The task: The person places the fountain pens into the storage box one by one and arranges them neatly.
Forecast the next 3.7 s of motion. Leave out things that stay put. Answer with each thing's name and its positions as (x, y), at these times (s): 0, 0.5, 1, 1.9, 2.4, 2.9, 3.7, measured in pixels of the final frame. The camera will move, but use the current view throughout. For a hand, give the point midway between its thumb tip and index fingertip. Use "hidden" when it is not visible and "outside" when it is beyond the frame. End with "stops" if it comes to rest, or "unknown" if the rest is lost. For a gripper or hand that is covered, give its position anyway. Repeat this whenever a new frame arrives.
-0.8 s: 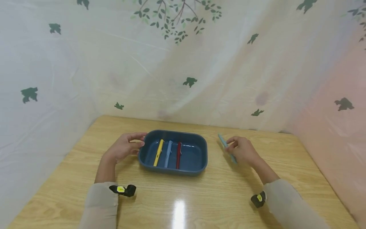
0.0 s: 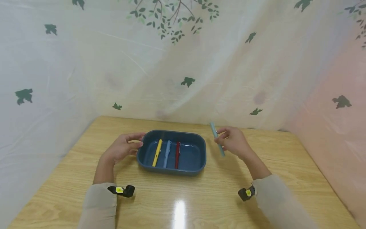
pale green fountain pen: (218, 139) (203, 139) (192, 146) (186, 153) (185, 153) stops
right hand: (216, 137) (202, 138) (192, 144) (187, 152) (185, 154) (189, 157) (187, 157)

